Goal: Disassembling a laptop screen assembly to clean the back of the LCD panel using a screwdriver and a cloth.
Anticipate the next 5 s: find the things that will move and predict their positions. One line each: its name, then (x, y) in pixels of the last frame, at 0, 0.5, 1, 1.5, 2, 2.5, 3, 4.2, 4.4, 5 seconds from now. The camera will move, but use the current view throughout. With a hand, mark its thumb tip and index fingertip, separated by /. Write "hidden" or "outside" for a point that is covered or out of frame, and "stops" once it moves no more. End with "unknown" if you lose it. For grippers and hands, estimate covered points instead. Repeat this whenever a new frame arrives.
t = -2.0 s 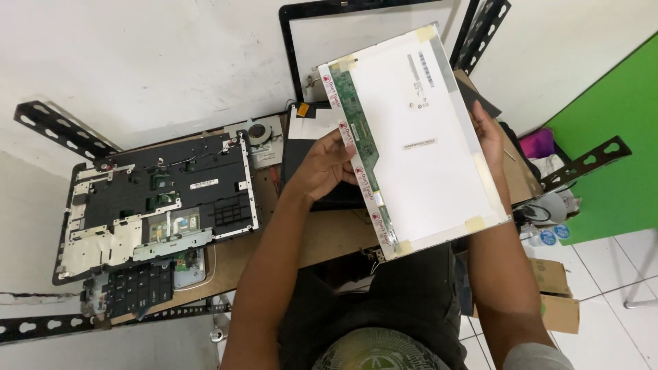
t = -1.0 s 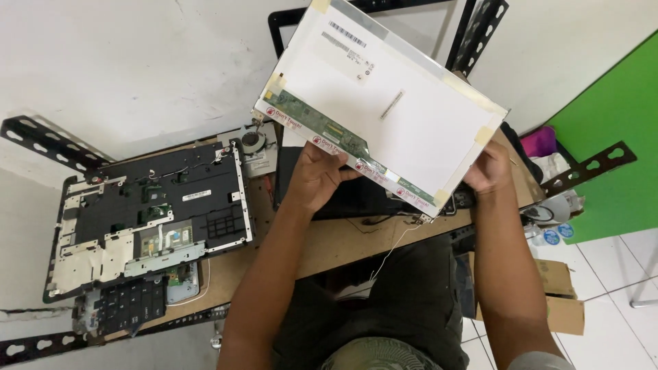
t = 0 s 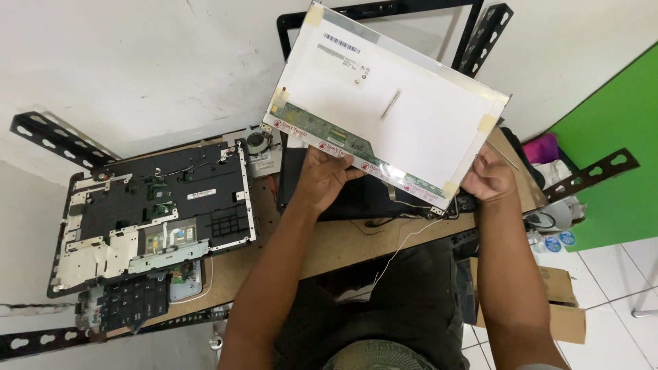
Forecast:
white-backed laptop LCD panel: (386, 105) (383, 108) (377, 102) (389, 105) (389, 108) (388, 106) (385, 140) (416, 159) stops
left hand: (344, 165)/(337, 143) (340, 173)/(338, 149) (333, 171)/(331, 147) (343, 173)/(342, 150) (348, 174)/(347, 153) (349, 175)/(342, 171) (267, 127)/(281, 111) (312, 136)/(329, 128) (313, 138)/(327, 131) (309, 137)/(322, 134)
right hand: (476, 167)/(459, 133) (477, 169)/(459, 139) (482, 167)/(460, 145) (473, 170)/(457, 148) (460, 184)/(442, 143) (468, 180)/(448, 141) (488, 172)/(466, 130) (514, 145)/(490, 115) stops

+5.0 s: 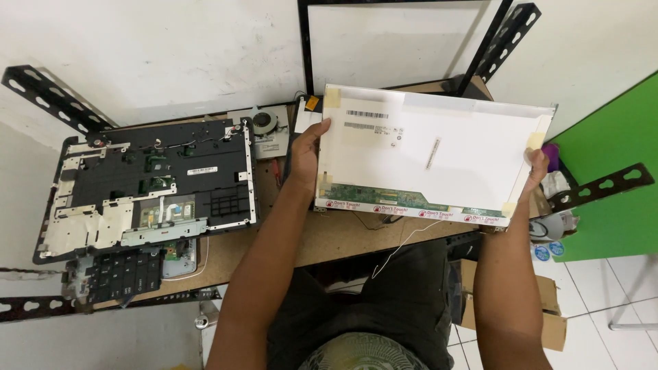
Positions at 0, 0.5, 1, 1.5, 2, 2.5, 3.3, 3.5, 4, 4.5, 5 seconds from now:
white-backed laptop LCD panel: (432, 156) (434, 157) (433, 155) (431, 154) (421, 152) (402, 159) (391, 163) (388, 168) (365, 121) (374, 130) (371, 133)
left hand: (320, 121)/(334, 119) (314, 123)/(327, 122) (318, 123)/(330, 124) (323, 120)/(335, 124) (332, 117)/(312, 142) (314, 129)/(318, 127) (311, 138)/(321, 130) (298, 149)/(313, 138) (253, 146)/(272, 138) (266, 145)/(282, 137) (262, 149)/(275, 134)
right hand: (531, 151)/(506, 118) (530, 148)/(507, 116) (525, 146)/(504, 116) (521, 144)/(501, 116) (506, 143)/(486, 117) (512, 128)/(506, 126) (473, 104)/(477, 91) (523, 87)/(529, 71) (476, 112)/(475, 103) (468, 125)/(468, 117) (476, 128)/(477, 121)

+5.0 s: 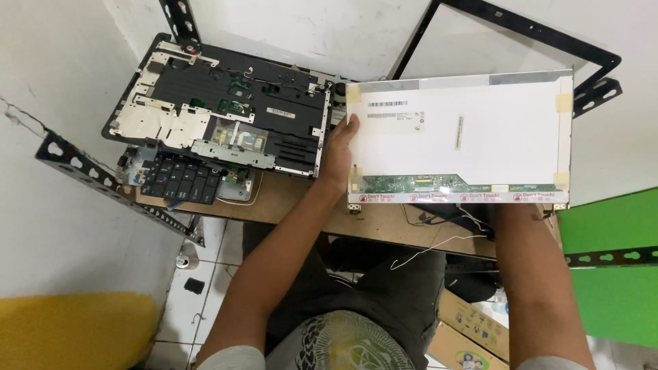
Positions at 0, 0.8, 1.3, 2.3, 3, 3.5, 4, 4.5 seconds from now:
white-backed laptop LCD panel: (459, 139) (449, 136) (453, 144) (454, 162) (477, 147) (484, 155) (499, 146) (487, 142)
left hand: (353, 116)/(362, 108) (350, 116)/(360, 104) (364, 122)/(370, 113) (392, 116)/(376, 111) (420, 125)/(416, 111) (405, 174)/(408, 138) (430, 153)/(431, 130) (425, 151)/(419, 133)
right hand: (530, 172)/(532, 166) (526, 100)/(529, 95) (544, 156)/(556, 132) (522, 170)/(519, 158) (553, 164)/(552, 153) (562, 172)/(569, 164) (574, 177)/(584, 167) (607, 184)/outside

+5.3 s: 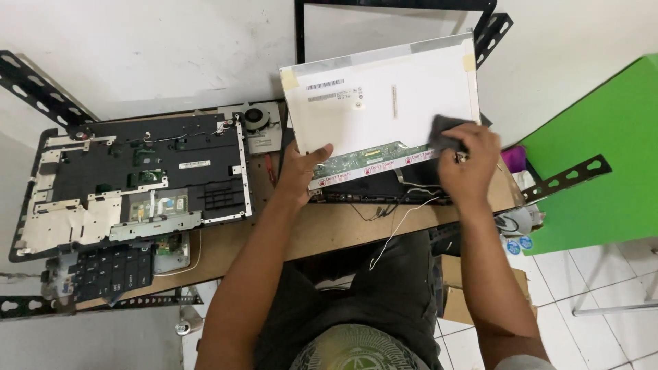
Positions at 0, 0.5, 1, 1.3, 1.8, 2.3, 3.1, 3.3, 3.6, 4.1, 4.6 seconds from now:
white-backed laptop LCD panel: (385, 111) (386, 113) (393, 121) (397, 123) (400, 124) (397, 124) (393, 127) (396, 128) (398, 130) (396, 133) (401, 130)
dark grey cleaning cloth: (448, 134) (423, 123) (437, 132) (397, 161) (424, 141) (413, 153) (374, 118) (403, 94) (339, 117) (435, 87) (371, 119)
left hand: (333, 146)/(326, 131) (338, 147)/(330, 134) (346, 150)/(339, 137) (347, 153)/(340, 137) (350, 156)/(345, 141) (350, 153)/(344, 142) (330, 131)/(339, 126) (341, 145)/(344, 137) (347, 147)/(348, 150) (345, 148)/(345, 138) (346, 149)/(350, 138)
right hand: (455, 149)/(445, 136) (420, 136)/(424, 129) (433, 140)/(432, 139) (389, 170)/(393, 168) (407, 151)/(428, 142) (411, 155)/(419, 155) (374, 128)/(381, 120) (405, 107)/(409, 90) (342, 133)/(340, 112) (437, 93)/(446, 87) (366, 123)/(381, 116)

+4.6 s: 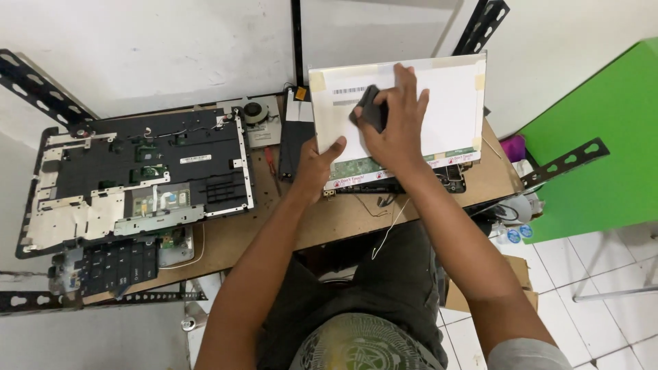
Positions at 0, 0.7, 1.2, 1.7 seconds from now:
dark grey cleaning cloth: (369, 109) (480, 88) (467, 108) (464, 118)
right hand: (364, 113)/(379, 105) (487, 78)/(490, 86) (468, 103)/(479, 83) (465, 115)/(473, 95)

